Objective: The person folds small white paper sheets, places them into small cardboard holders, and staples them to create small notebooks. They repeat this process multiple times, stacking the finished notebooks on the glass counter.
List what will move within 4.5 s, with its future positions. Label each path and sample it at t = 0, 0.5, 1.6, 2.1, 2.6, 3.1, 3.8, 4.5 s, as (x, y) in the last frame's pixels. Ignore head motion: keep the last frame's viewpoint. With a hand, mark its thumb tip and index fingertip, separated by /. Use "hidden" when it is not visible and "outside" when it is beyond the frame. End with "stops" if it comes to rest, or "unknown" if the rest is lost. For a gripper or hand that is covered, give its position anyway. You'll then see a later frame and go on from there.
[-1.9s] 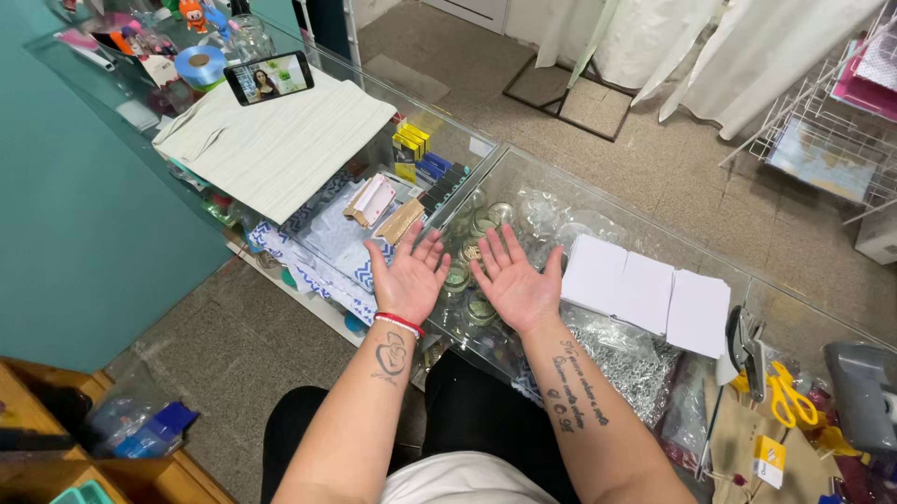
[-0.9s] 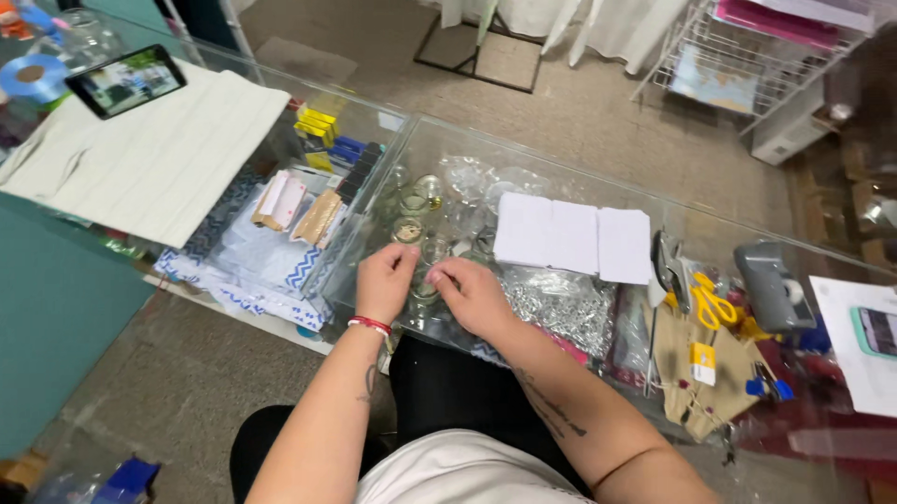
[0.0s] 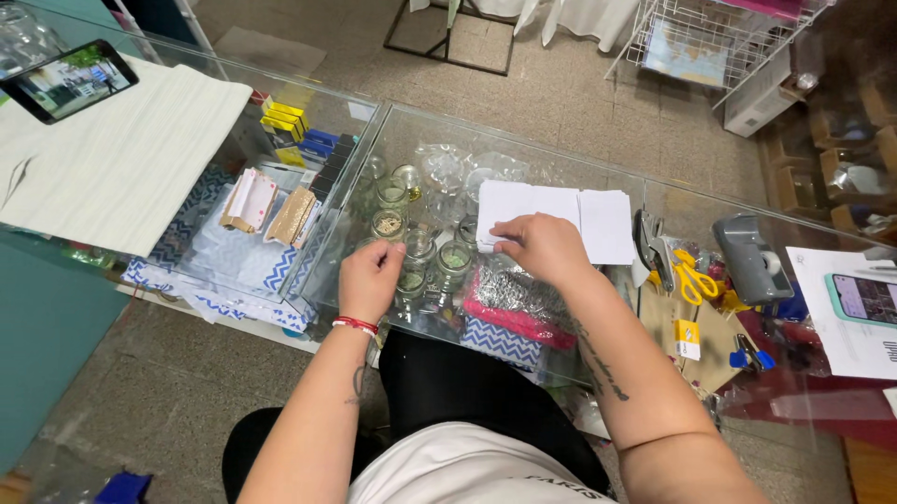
small stack of white paper sheets: hidden hidden (506, 218) (506, 181) (396, 235) (405, 248) (393, 246) (399, 253)
left hand: (399, 250)/(395, 269) (399, 250)/(397, 268) (400, 251)/(398, 269) (398, 249)/(398, 267) (394, 240)/(390, 228) (408, 255)/(398, 236) (394, 253)/(379, 228) (400, 255)/(381, 226)
right hand: (500, 246)/(494, 235) (505, 247)/(495, 232) (509, 241)/(493, 221) (531, 208)/(514, 188) (426, 287)/(402, 267) (427, 290)/(435, 227) (497, 253)/(488, 238) (501, 234)/(491, 222)

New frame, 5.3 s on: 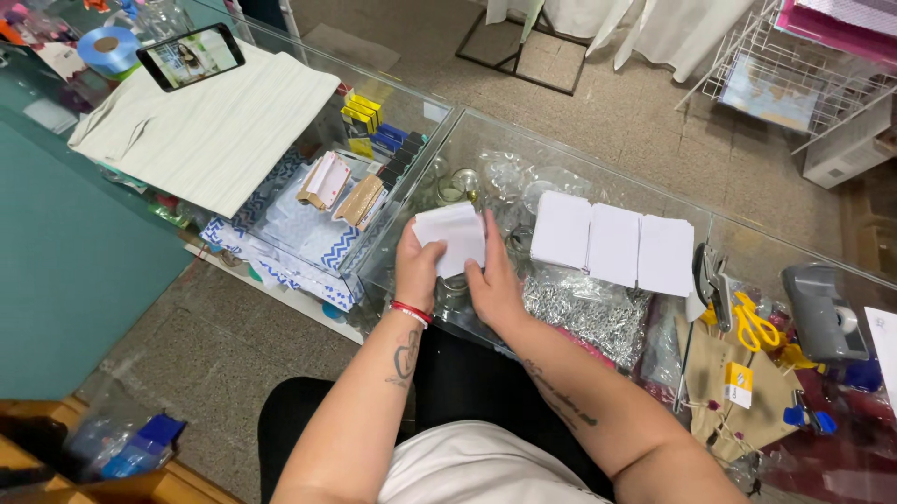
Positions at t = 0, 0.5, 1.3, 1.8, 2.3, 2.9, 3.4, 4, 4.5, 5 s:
small stack of white paper sheets: (451, 237) (450, 244) (452, 242) (453, 240) (451, 242) (457, 240) (457, 239) (454, 241) (452, 253) (457, 256)
gold folded cardboard holder: hidden hidden hidden hidden hidden hidden (365, 190) (378, 169) (452, 219) (459, 218)
left hand: (448, 244)/(439, 218) (440, 254)/(436, 224) (450, 254)/(437, 229) (441, 250)/(434, 236) (440, 251)/(436, 238) (427, 239)/(426, 225) (361, 216)/(353, 198) (365, 186)/(367, 172) (437, 230)/(445, 209) (447, 222)/(445, 216)
right hand: (472, 262)/(489, 212) (464, 260)/(462, 219) (465, 254)/(457, 230) (470, 248)/(469, 229) (465, 261)/(464, 218) (468, 244)/(463, 237) stops

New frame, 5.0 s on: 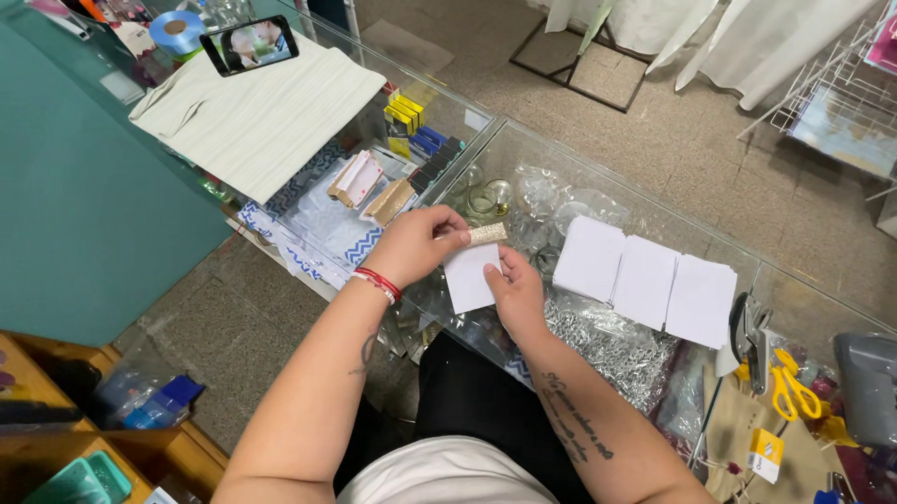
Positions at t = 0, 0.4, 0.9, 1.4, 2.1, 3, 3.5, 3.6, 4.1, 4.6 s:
small stack of white paper sheets: (472, 274) (469, 280) (466, 289) (478, 220) (489, 228) (476, 231) (470, 223) stops
gold folded cardboard holder: (478, 237) (468, 240) (458, 250) (446, 242) (458, 250) (475, 268) stops
black and silver plier stapler: (748, 340) (748, 340) (748, 340) (748, 340) (748, 340) (748, 340) (748, 340) (748, 340) (750, 332) (779, 335)
left hand: (465, 240)/(465, 233) (457, 253)/(457, 241) (456, 264)/(449, 262) (444, 240)/(440, 229) (460, 243)/(456, 235) (474, 264)/(466, 261) (469, 259)/(466, 254) stops
right hand: (489, 265)/(484, 251) (482, 269)/(476, 248) (475, 276)/(470, 252) (481, 263)/(478, 250) (492, 252)/(481, 266) (490, 259)/(495, 245) (563, 292)/(576, 259) (626, 305)/(645, 274) (711, 358)/(769, 331) (768, 347)/(809, 339)

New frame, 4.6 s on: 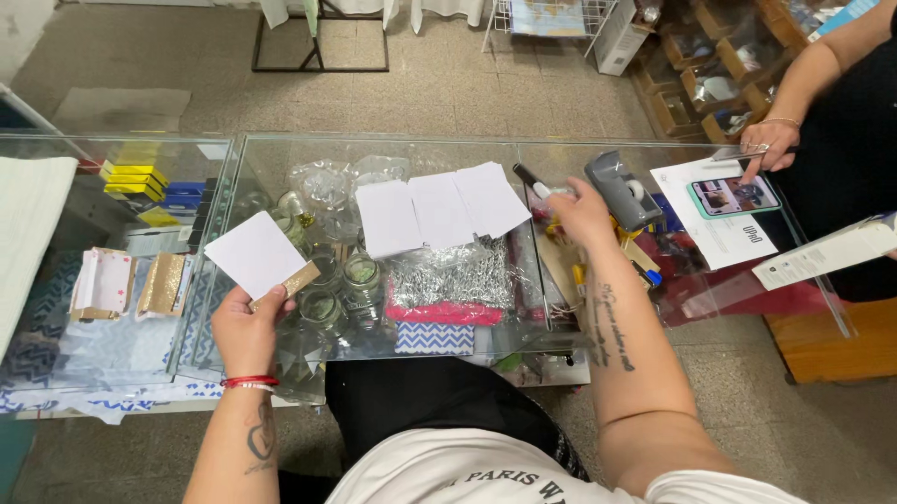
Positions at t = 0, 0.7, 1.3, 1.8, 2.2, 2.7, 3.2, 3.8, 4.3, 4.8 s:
small stack of white paper sheets: (258, 256) (232, 262) (217, 265) (213, 266) (210, 272) (178, 266) (219, 260) (236, 261) (295, 297) (259, 206)
gold folded cardboard holder: (292, 284) (272, 286) (262, 276) (260, 274) (259, 274) (226, 276) (251, 291) (253, 296) (266, 333) (228, 195)
black and silver plier stapler: (544, 192) (421, 221) (277, 305) (273, 295) (271, 293) (261, 307) (259, 311) (249, 321) (236, 330) (236, 330)
left hand: (279, 289)/(271, 283) (262, 291)/(252, 285) (252, 284)/(248, 278) (253, 288)/(250, 282) (253, 286)/(251, 282) (225, 288)/(220, 290) (245, 292)/(235, 285) (254, 294)/(242, 283) (267, 322)/(266, 282) (215, 288)/(173, 269)
right hand: (540, 205)/(563, 182) (424, 266)/(410, 222) (294, 320)/(310, 293) (297, 297)/(314, 284) (304, 294)/(314, 282) (294, 329)/(306, 287) (295, 330)/(303, 278) (284, 335)/(300, 276) (272, 268)/(261, 240) (274, 215)/(275, 190)

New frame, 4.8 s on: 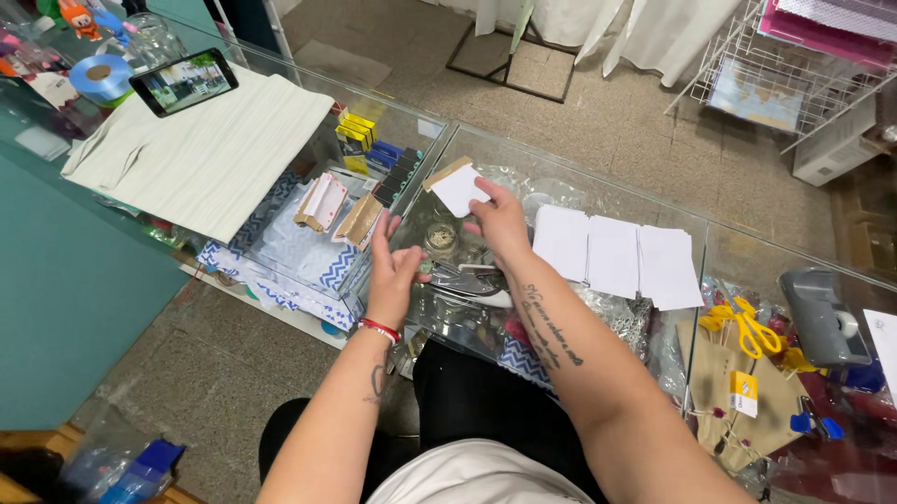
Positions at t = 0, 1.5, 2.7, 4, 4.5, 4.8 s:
black and silver plier stapler: (464, 281) (489, 259) stops
small stack of white paper sheets: hidden (563, 240) (564, 241) (504, 278) (504, 277) (491, 277)
left hand: (418, 245)/(387, 214) (465, 275)/(457, 251) (523, 286)/(528, 286) (497, 290)/(501, 274) (496, 289)/(500, 272) (488, 284)/(488, 269)
right hand: (472, 202)/(479, 181) (566, 277)/(563, 263) (572, 269)/(563, 260) (521, 316)/(541, 253) (523, 306)/(530, 256) (545, 278)/(544, 245)

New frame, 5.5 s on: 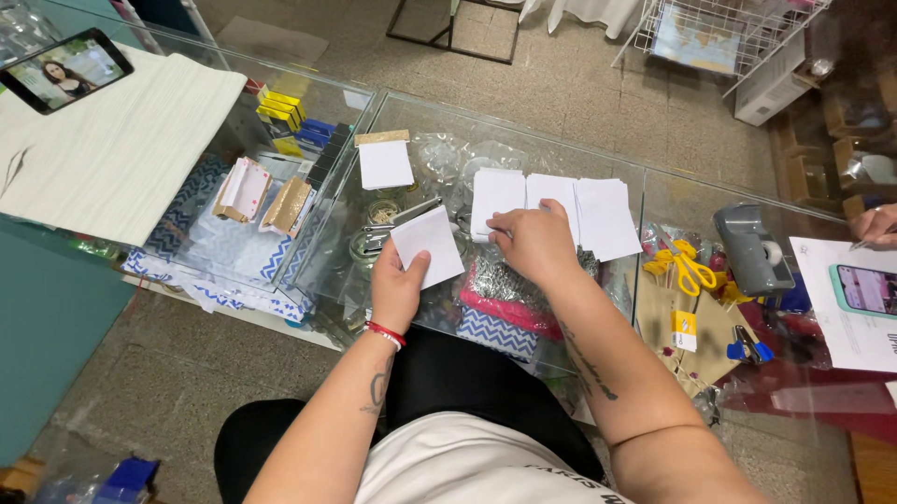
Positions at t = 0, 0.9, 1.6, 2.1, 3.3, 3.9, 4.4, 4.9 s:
loose white paper sheet: hidden (439, 317) (447, 318) (462, 299) hidden hidden hidden hidden
left hand: (425, 252)/(417, 234) (416, 248)/(396, 222) (415, 246)/(398, 223) (413, 257)/(410, 248) (428, 275)/(418, 253) (413, 265)/(408, 248) stops
right hand: (498, 235)/(491, 224) (436, 279)/(418, 262) (455, 356)/(449, 318) (481, 304)/(459, 295) (452, 285)/(453, 238) (439, 259)/(448, 211) (441, 256)/(435, 216) (432, 250)/(426, 241)

